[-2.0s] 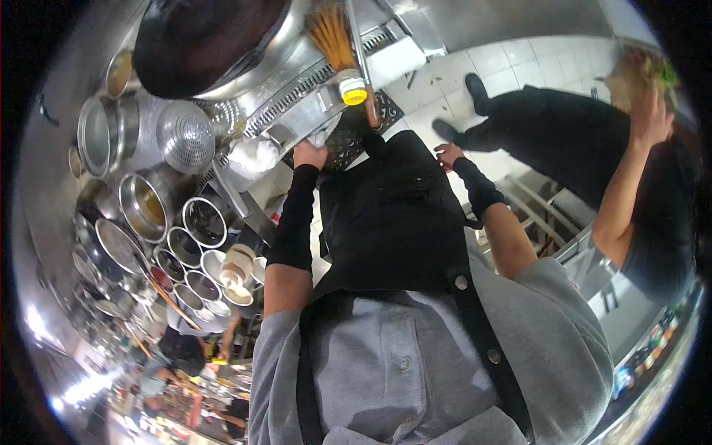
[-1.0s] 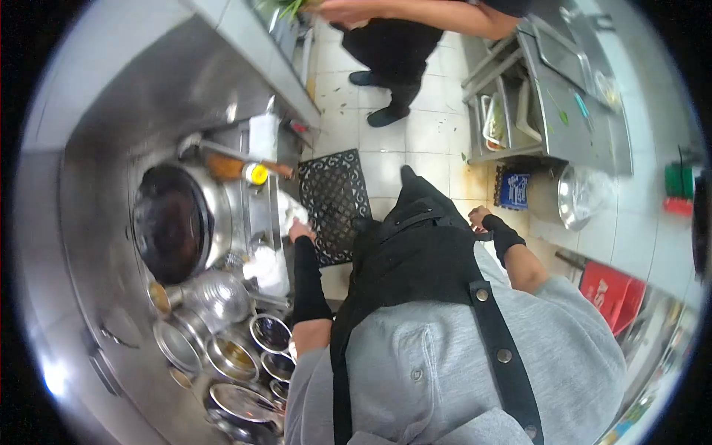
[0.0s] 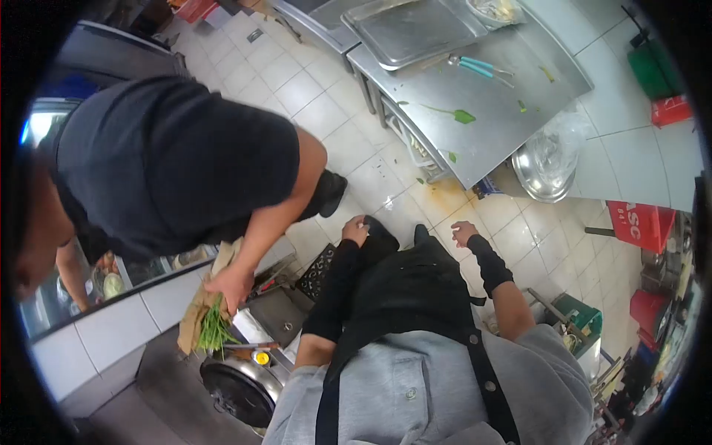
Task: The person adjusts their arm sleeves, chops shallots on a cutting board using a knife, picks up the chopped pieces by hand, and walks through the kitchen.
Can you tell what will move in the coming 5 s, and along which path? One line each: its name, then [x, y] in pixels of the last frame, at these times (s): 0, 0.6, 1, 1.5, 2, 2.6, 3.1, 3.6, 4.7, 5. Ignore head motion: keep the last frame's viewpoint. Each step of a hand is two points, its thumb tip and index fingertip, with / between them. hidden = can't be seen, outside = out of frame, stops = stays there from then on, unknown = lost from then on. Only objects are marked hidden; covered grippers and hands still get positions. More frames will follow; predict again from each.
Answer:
left hand: [367, 226]/[363, 215] [388, 135]/[390, 134] [338, 124]/[337, 129] [293, 66]/[297, 66] [237, 121]/[239, 127] [197, 80]/[199, 80] [172, 27]/[175, 27] [187, 7]/[190, 9] outside outside
right hand: [452, 236]/[449, 230] [394, 181]/[401, 188] [358, 99]/[362, 103] [292, 48]/[296, 51] [263, 16]/[266, 18] [179, 3]/[180, 6] [256, 28]/[260, 27] [227, 9]/[231, 10] outside outside

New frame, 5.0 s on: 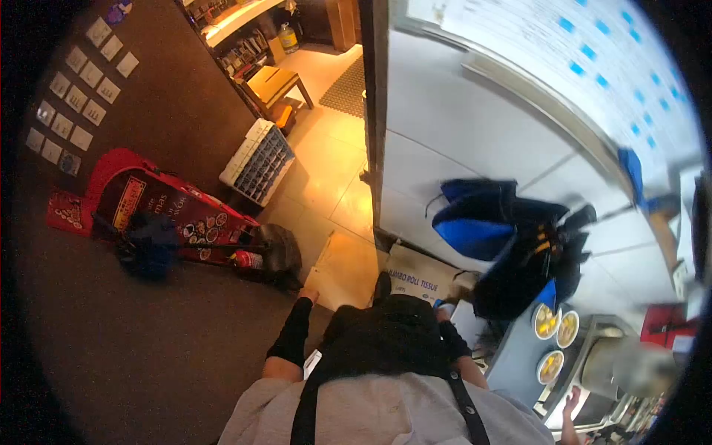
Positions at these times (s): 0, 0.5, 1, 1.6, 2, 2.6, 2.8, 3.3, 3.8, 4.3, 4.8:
left hand: [316, 290]/[317, 293] [327, 220]/[329, 224] [327, 201]/[323, 204] [347, 170]/[346, 173] [330, 143]/[330, 145] [324, 126]/[318, 130] [324, 120]/[314, 123] [290, 132]/[288, 133] [321, 149]/[324, 152] [314, 140]/[317, 143] [310, 151]/[312, 154]
right hand: [431, 319]/[432, 321] [422, 284]/[423, 286] [369, 302]/[370, 305] [364, 260]/[364, 260] [303, 243]/[306, 249] [262, 227]/[259, 232] [284, 215]/[279, 218] [281, 213]/[280, 222] [276, 208]/[274, 214] [280, 220]/[276, 225] [288, 223]/[285, 229]

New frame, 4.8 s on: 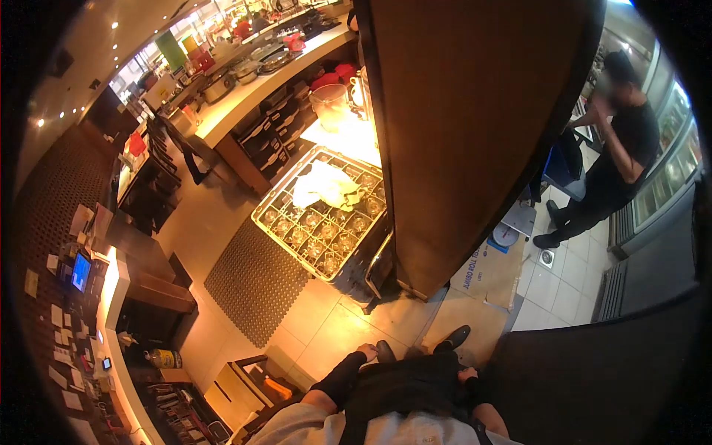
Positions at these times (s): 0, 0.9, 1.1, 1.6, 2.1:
left hand: [376, 353]/[377, 352] [368, 350]/[368, 355] [371, 347]/[373, 347] [425, 319]/[425, 322] [507, 270]/[507, 270]
right hand: [458, 371]/[461, 375] [459, 375]/[462, 378] [464, 373]/[465, 376] [495, 359]/[493, 364] [546, 335]/[541, 342]

